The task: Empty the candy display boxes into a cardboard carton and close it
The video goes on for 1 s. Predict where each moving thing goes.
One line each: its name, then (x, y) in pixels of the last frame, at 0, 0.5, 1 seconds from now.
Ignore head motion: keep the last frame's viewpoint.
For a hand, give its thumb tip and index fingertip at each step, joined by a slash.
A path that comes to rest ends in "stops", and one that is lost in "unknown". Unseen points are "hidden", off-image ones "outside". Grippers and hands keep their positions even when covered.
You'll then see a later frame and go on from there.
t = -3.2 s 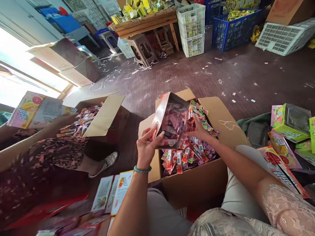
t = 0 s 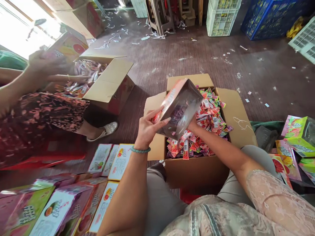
orange candy display box with clear plastic tray: (179, 109) (135, 95) (139, 94)
left hand: (169, 119)/(164, 109) (134, 110)/(125, 101) (137, 109)/(130, 101)

